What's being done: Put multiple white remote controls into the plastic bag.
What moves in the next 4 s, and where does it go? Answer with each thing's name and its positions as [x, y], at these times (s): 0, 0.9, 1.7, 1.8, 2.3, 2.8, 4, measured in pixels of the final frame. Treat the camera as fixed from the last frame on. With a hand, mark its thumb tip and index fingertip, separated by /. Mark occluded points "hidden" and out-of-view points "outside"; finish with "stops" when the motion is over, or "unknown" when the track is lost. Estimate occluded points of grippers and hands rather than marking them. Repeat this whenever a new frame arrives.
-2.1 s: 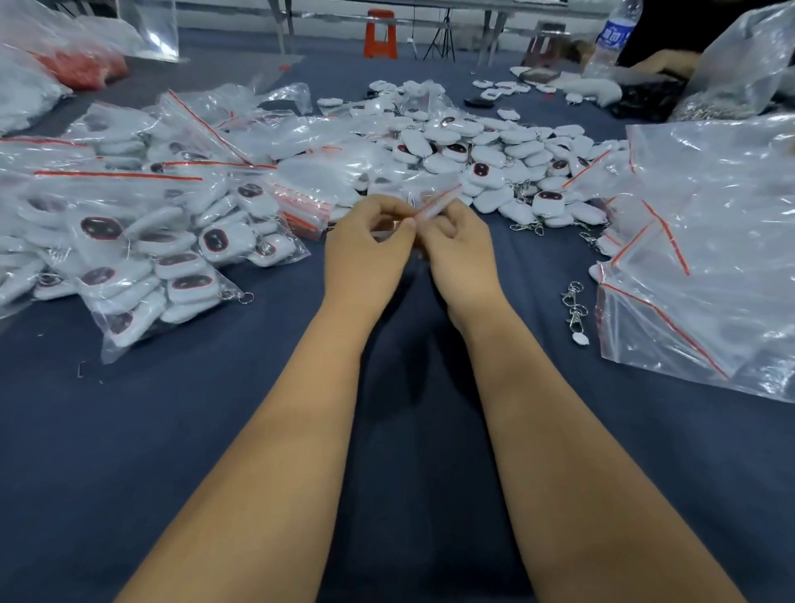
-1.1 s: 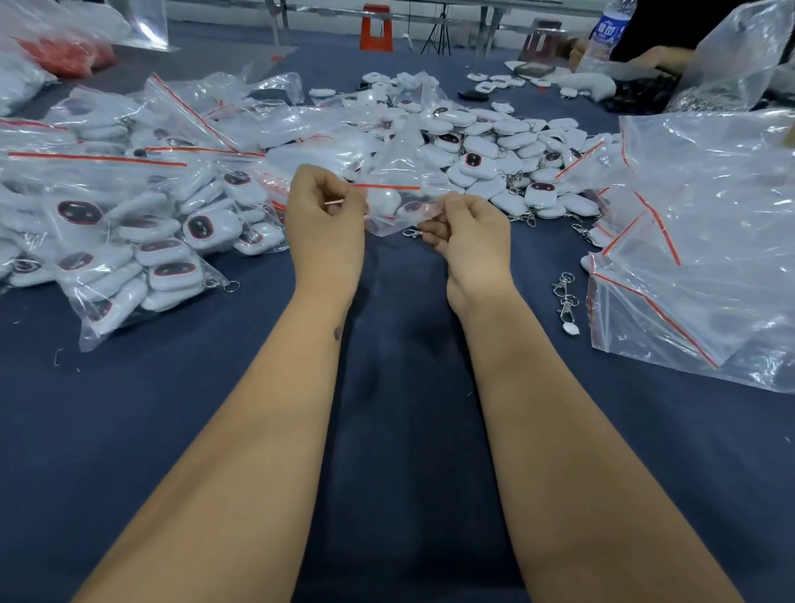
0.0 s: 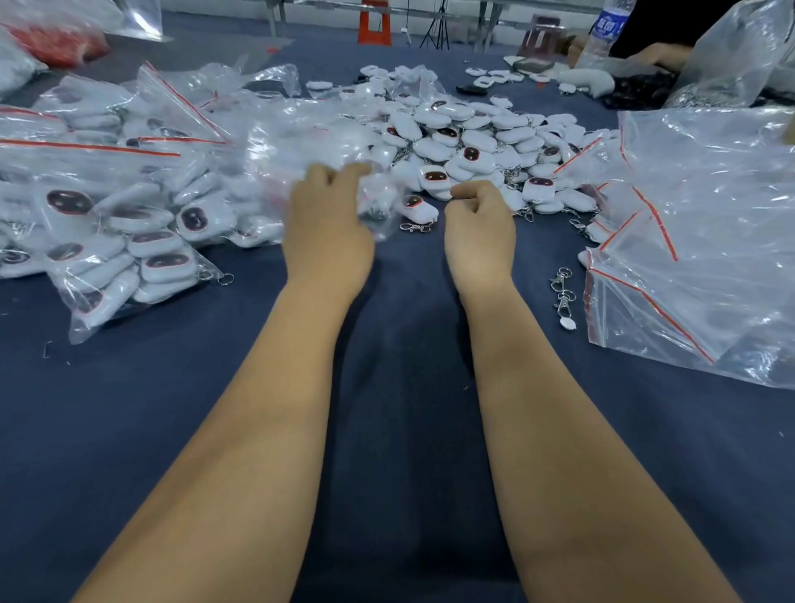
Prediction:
transparent zip bag with red seal: [325, 172] [328, 188] [315, 188] stops
white keychain remote control: [419, 209] [421, 213] [397, 207] stops
left hand: [331, 222]/[358, 167] [356, 241]/[392, 238] [376, 215]/[395, 220] [385, 213]/[399, 228] [390, 206]/[407, 218] [392, 211]/[402, 219] [391, 201]/[402, 206]
right hand: [457, 212]/[446, 189] [423, 223]/[434, 218] [395, 221]/[388, 208] [393, 218]/[389, 209] [394, 222]/[389, 208] [402, 218]/[390, 199] [403, 219]/[389, 203]

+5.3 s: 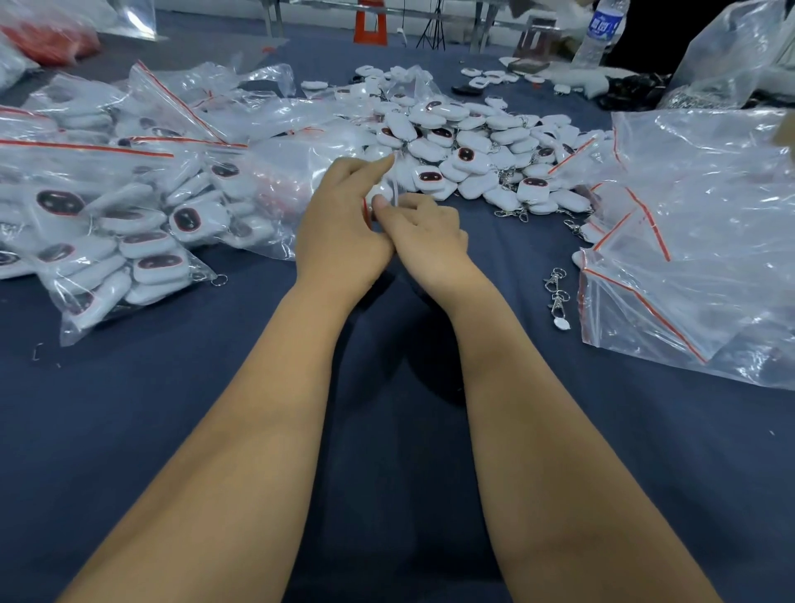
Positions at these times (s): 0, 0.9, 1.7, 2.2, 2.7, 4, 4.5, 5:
transparent zip bag with red seal: [304, 193] [310, 206] stops
white keychain remote control: [380, 199] [290, 230] [285, 233] [295, 234] [290, 234] [303, 233] stops
white keychain remote control: hidden hidden [454, 221] [421, 220] [432, 205] [400, 213] [401, 213] [394, 210]
left hand: [377, 220]/[394, 152] [348, 231]/[360, 221] [349, 234]/[371, 214] [360, 242]/[376, 220] [362, 240]/[373, 206] [385, 221]/[378, 237] [390, 206]/[399, 221] [384, 204]/[385, 217]
right hand: [371, 191]/[360, 209] [478, 191]/[513, 147] [458, 231]/[466, 196] [424, 220]/[427, 206] [431, 218]/[422, 189] [399, 217]/[385, 208] [405, 219]/[402, 199] [402, 222]/[395, 193]

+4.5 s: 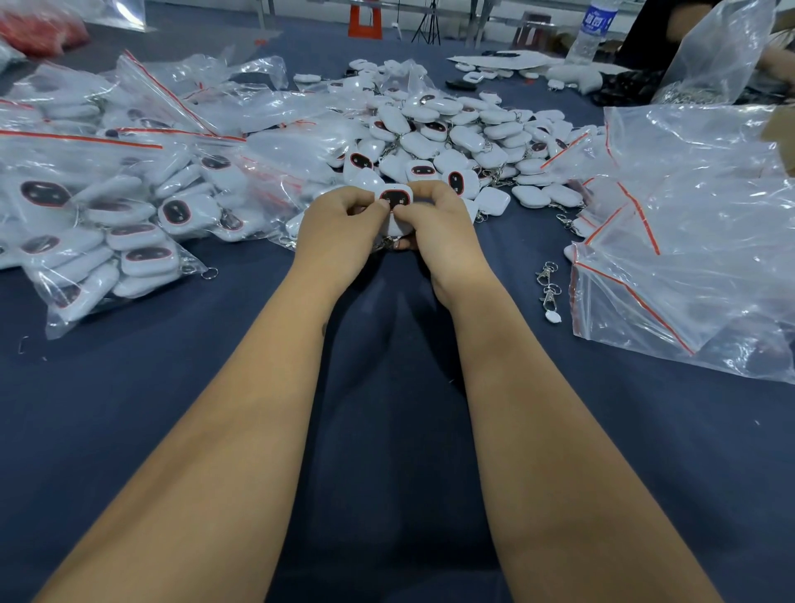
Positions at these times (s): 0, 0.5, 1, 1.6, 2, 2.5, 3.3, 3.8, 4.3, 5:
white keychain remote control: [394, 206] [386, 203] [389, 199] [394, 201] [406, 178] [388, 201] [306, 226] [283, 214] stops
white keychain remote control: hidden hidden hidden hidden hidden hidden hidden [437, 217] [420, 193] [404, 203]
left hand: [382, 198]/[392, 214] [377, 197]/[377, 211] [382, 196]/[388, 210] [382, 206]/[381, 231] [380, 232]/[391, 197] [386, 223]/[389, 164] [377, 230]/[394, 187] [352, 218]/[367, 202] [350, 214]/[361, 225] [395, 204]/[404, 187]
right hand: [397, 212]/[394, 192] [395, 215]/[387, 186] [396, 226]/[387, 182] [394, 221]/[395, 184] [410, 203]/[422, 165] [389, 211]/[403, 187] [438, 222]/[420, 189] [434, 222]/[441, 195] [408, 214]/[409, 188] [398, 229]/[387, 200]

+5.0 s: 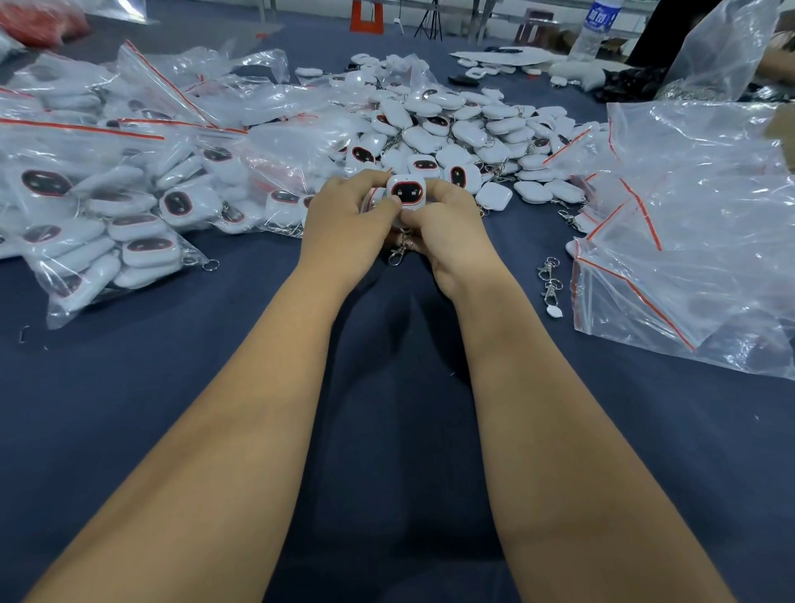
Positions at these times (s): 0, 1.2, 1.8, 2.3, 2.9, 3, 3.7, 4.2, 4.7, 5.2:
white keychain remote control: [284, 206] [288, 206] [288, 206] [288, 208] [277, 208] [275, 207] [262, 207] [253, 204] [255, 206] [261, 204]
white keychain remote control: [406, 196] [395, 198] [392, 195] [406, 172] [391, 193] [387, 191] [294, 215] [288, 210] [291, 212] [296, 210]
white keychain remote control: [494, 196] [494, 196] [494, 196] [494, 196] [494, 196] [494, 196] [495, 193] [480, 192] [416, 190] [401, 189]
left hand: [397, 197]/[407, 181] [383, 196]/[391, 202] [382, 190]/[383, 192] [380, 213]/[387, 181] [364, 192]/[371, 156] [364, 192]/[374, 160] [392, 213]/[396, 201] [356, 216]/[377, 196] [375, 215]/[396, 213] [389, 194]/[368, 231]
right hand: [400, 223]/[389, 194] [399, 207]/[383, 185] [399, 205]/[382, 182] [410, 175]/[406, 171] [388, 201]/[392, 192] [382, 208]/[386, 197] [468, 215]/[459, 189] [482, 215]/[474, 210] [453, 193]/[458, 186] [428, 192]/[439, 194]

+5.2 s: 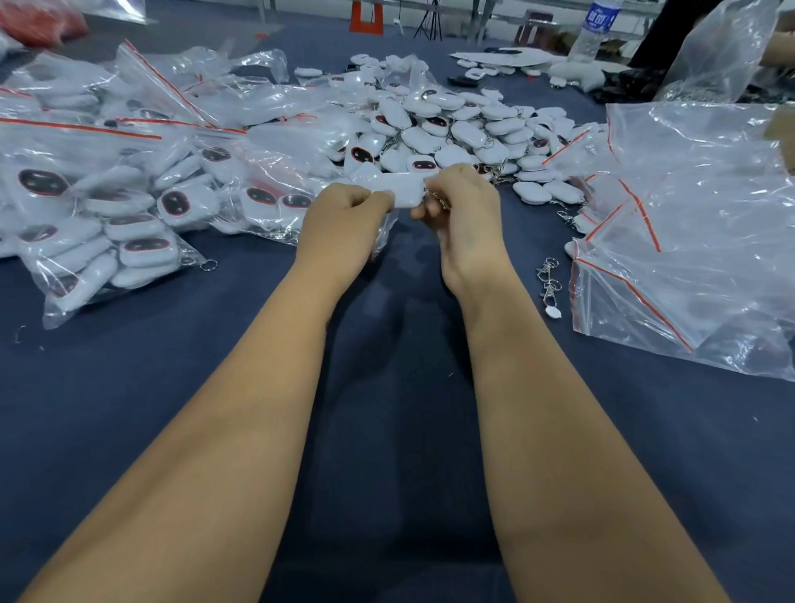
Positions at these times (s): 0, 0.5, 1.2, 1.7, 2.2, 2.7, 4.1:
left hand: [388, 194]/[367, 231] [362, 168]/[387, 200] [370, 199]/[387, 204] [380, 192]/[382, 211] [385, 192]/[380, 214] [385, 187]/[374, 213] [379, 202]/[393, 174]
right hand: [427, 192]/[438, 194] [393, 186]/[392, 191] [392, 212]/[387, 202] [397, 202]/[383, 191] [398, 199]/[398, 210] [397, 207]/[380, 202] [389, 224]/[374, 228]

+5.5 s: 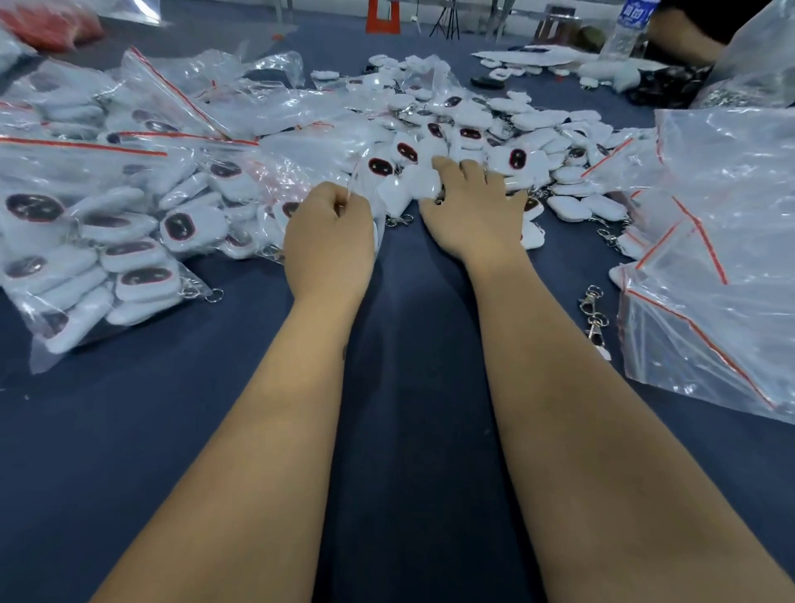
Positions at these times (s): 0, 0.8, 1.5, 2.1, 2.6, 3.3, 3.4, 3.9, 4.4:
transparent zip bag with red seal: [296, 209] [303, 213] [309, 220] [314, 222] [316, 223] [339, 229] [340, 230] [320, 227] [320, 228]
white keychain remote control: hidden [491, 185] [436, 201] [414, 204] [416, 208] [487, 201] [472, 204] [439, 207] [437, 206]
white keychain remote control: [527, 235] [558, 294] stops
left hand: [351, 200]/[358, 218] [347, 220]/[364, 195] [389, 205]/[406, 196] [395, 211]/[400, 227] [400, 202]/[431, 207] [451, 261]/[442, 253] [443, 260]/[437, 258] [391, 232]/[418, 221] [401, 241]/[397, 206]
right hand: [430, 195]/[441, 158] [482, 180]/[476, 171] [419, 220]/[434, 222] [409, 218]/[401, 238] [407, 222]/[395, 220] [481, 195]/[477, 201] [466, 198]/[462, 199] [442, 199]/[438, 210] [426, 207]/[422, 203]

